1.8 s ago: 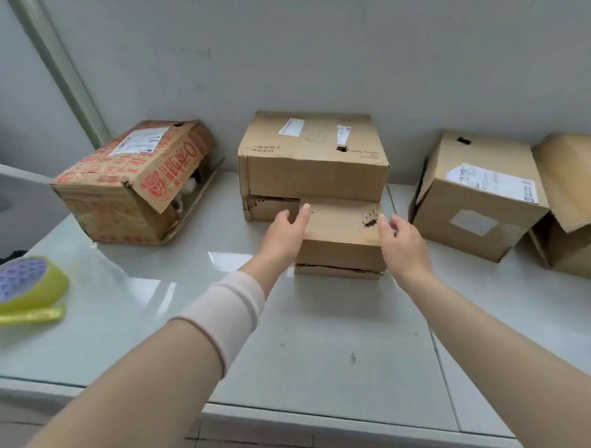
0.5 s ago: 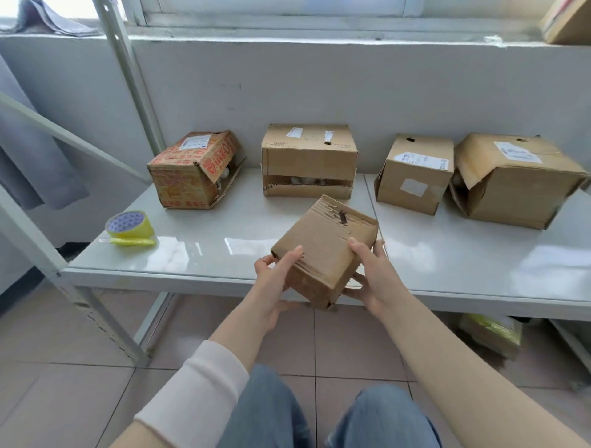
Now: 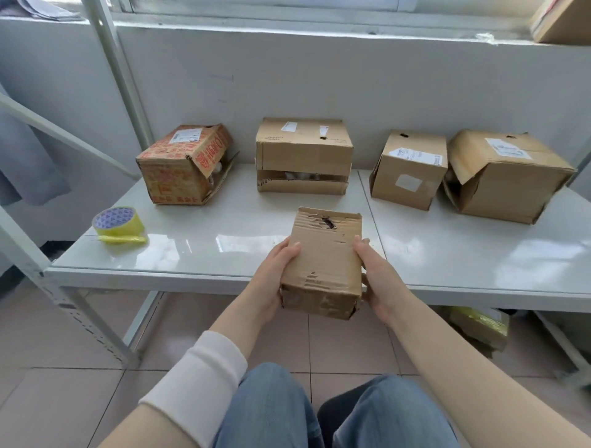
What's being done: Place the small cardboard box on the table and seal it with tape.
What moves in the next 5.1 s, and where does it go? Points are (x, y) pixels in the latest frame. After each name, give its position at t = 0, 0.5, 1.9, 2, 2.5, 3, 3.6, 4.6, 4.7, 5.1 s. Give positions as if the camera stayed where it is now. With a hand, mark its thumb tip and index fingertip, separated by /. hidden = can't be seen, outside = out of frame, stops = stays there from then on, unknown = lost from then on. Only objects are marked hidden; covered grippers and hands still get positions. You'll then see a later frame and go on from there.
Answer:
small plain cardboard box: (323, 261) (315, 242) (311, 240) (311, 240) (311, 240) (311, 240) (311, 240) (311, 240) (310, 236) (310, 235)
yellowish packing tape roll: (118, 224) (118, 224) (123, 220) (122, 221) (168, 218) (252, 226) (301, 207) (368, 216) (367, 220) (365, 231)
yellow utility knife: (120, 239) (120, 239) (120, 239) (132, 239) (162, 211) (254, 198) (309, 160) (371, 202) (370, 208) (367, 238)
left hand: (302, 243)/(310, 239) (294, 223)/(299, 225) (115, 218)/(115, 218) (123, 223)/(119, 220) (165, 205)/(169, 209) (237, 200)/(253, 193) (296, 190)/(302, 185) (302, 210)/(290, 194) (304, 212)/(287, 194) (305, 212)/(283, 194)
right hand: (353, 236)/(349, 236) (340, 227)/(320, 232) (166, 227)/(164, 209) (165, 228)/(163, 210) (188, 234)/(177, 201) (270, 205)/(265, 194) (315, 183)/(315, 174) (380, 230)/(381, 223) (379, 238)/(381, 233) (374, 268)/(377, 261)

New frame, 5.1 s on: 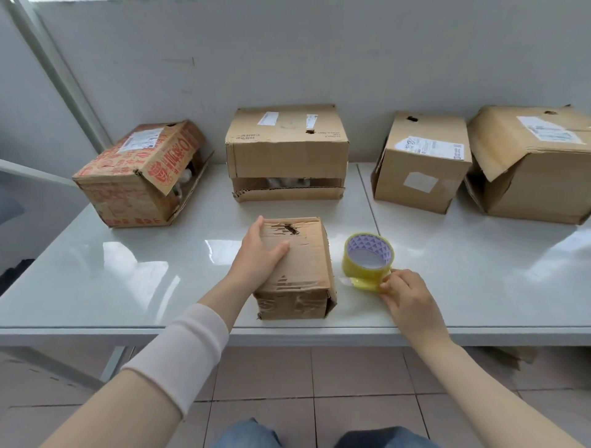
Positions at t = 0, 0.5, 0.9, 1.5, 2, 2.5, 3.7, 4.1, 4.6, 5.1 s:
yellowish packing tape roll: (368, 258) (361, 251) (361, 251) (361, 251) (375, 255) (393, 264) (352, 265) (328, 247) (328, 246) (321, 264)
yellow utility knife: (369, 285) (363, 270) (363, 270) (363, 270) (384, 286) (426, 252) (385, 217) (377, 267) (384, 276) (384, 276)
left hand: (287, 239)/(260, 214) (286, 225)/(275, 225) (281, 223)/(268, 225) (299, 215)/(285, 194) (363, 262)/(368, 261) (383, 249)/(390, 252) (346, 230)/(342, 234) (320, 214)/(317, 218) (311, 209)/(309, 214) (311, 212)/(322, 217)
right hand: (381, 300)/(384, 293) (300, 220)/(316, 206) (300, 220)/(308, 210) (347, 209)/(347, 200) (377, 300)/(385, 285) (421, 258)/(414, 253) (398, 226)/(390, 230) (394, 268)/(395, 270) (311, 256)/(328, 218) (329, 235)/(321, 216)

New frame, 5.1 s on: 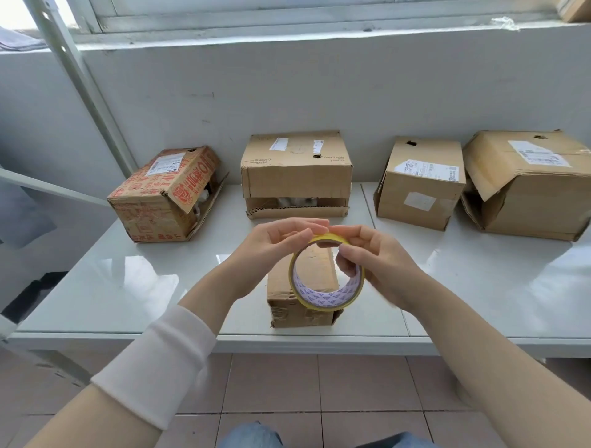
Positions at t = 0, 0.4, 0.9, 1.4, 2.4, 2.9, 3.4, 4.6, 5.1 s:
small plain cardboard box: (303, 282) (303, 282) (303, 282) (303, 282) (303, 282) (303, 282) (303, 282) (303, 282) (304, 264)
yellowish packing tape roll: (326, 272) (323, 278) (320, 261) (325, 248) (301, 255) (303, 294) (314, 320) (317, 326) (315, 306)
left hand: (318, 229)/(327, 233) (314, 236)/(317, 237) (316, 224)/(320, 225) (316, 193)/(315, 196) (301, 185)/(305, 172) (300, 181)/(301, 176) (301, 226)/(303, 224) (307, 229)/(305, 236) (315, 229)/(311, 212)
right hand: (334, 249)/(327, 233) (336, 246)/(310, 256) (309, 284)/(317, 281) (316, 234)/(313, 250) (292, 262)/(285, 257) (297, 295)/(287, 290) (311, 296)/(299, 310) (312, 305)/(303, 311) (311, 288)/(303, 294)

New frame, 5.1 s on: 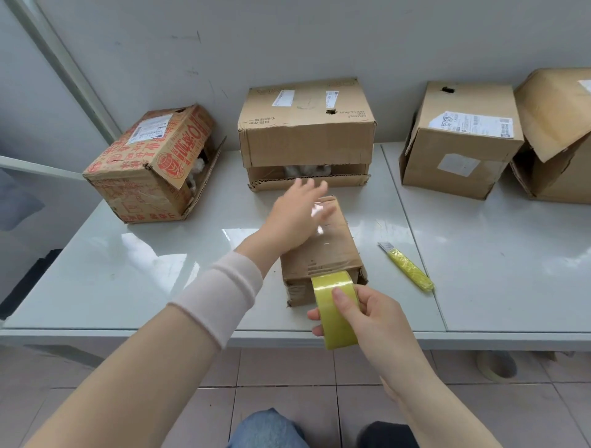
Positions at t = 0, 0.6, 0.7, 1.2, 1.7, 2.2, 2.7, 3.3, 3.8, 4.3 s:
small plain cardboard box: (319, 251) (318, 251) (318, 249) (318, 229) stops
yellowish packing tape roll: (337, 309) (335, 325) (333, 318) (329, 304) (329, 300) (325, 301) (327, 302) (326, 303) (326, 313) (346, 295)
yellow utility knife: (407, 267) (407, 267) (407, 267) (407, 267) (407, 267) (400, 240) (337, 252) (335, 254) (414, 282) (437, 285)
left hand: (332, 205)/(325, 183) (339, 234)/(336, 197) (338, 229)/(335, 195) (322, 195)/(314, 189) (318, 265)/(318, 269) (317, 262)/(321, 260) (320, 262)/(321, 260) (320, 263)/(321, 264) (321, 272)/(326, 274) (336, 250)/(334, 252)
right hand: (332, 286)/(321, 293) (333, 287)/(322, 309) (330, 279)/(321, 302) (326, 265)/(317, 286) (371, 254)/(357, 276) (401, 244)/(404, 239) (350, 257)/(345, 251) (355, 265)/(349, 255) (418, 285)/(417, 276) (388, 283)/(376, 282)

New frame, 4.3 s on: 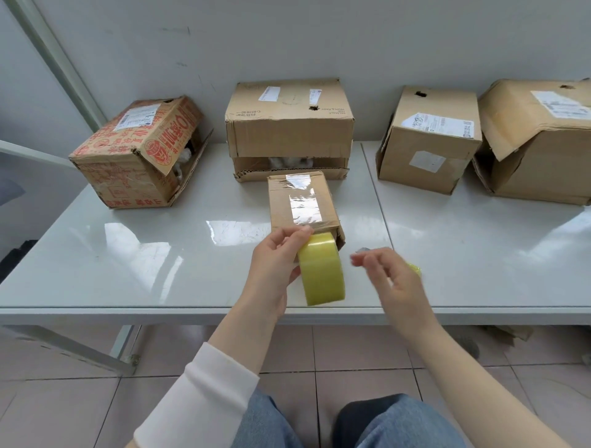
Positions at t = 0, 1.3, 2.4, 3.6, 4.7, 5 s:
yellowish packing tape roll: (320, 269) (325, 199) (316, 205) (310, 204) (317, 256) (319, 254)
left hand: (313, 229)/(311, 230) (303, 100)/(299, 100) (297, 159)/(296, 157) (303, 167)/(300, 181) (300, 173)/(301, 161) (292, 239)/(299, 200)
right hand: (356, 253)/(348, 257) (315, 208)/(313, 203) (314, 167)/(306, 193) (307, 164)/(297, 188) (306, 242)/(305, 251) (313, 234)/(308, 246)

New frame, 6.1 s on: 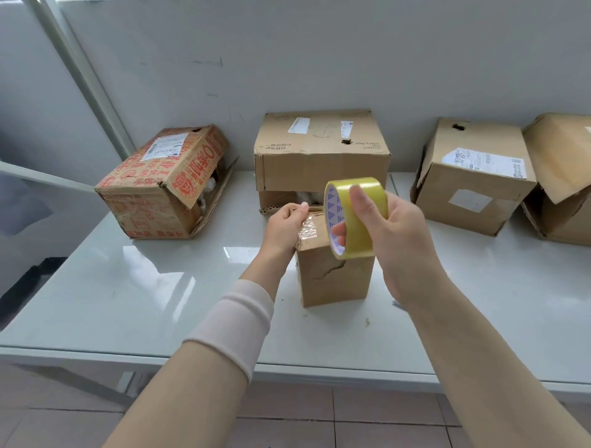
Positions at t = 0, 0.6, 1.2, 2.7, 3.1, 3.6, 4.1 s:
small plain cardboard box: (334, 259) (341, 251) (341, 264) (341, 267) (344, 270) (340, 261) (331, 261)
yellowish packing tape roll: (355, 218) (362, 298) (345, 216) (366, 334) (367, 334) (355, 201) (340, 212)
left hand: (308, 204)/(311, 216) (315, 195)/(309, 188) (305, 207)/(310, 226) (308, 219)/(309, 231) (334, 281)/(328, 233) (305, 207)/(314, 224) (298, 206)/(304, 219)
right hand: (351, 183)/(342, 202) (362, 270)/(348, 280) (347, 186)/(331, 208) (366, 299)/(354, 317) (364, 298)/(353, 311) (353, 159)/(337, 184) (333, 181)/(325, 198)

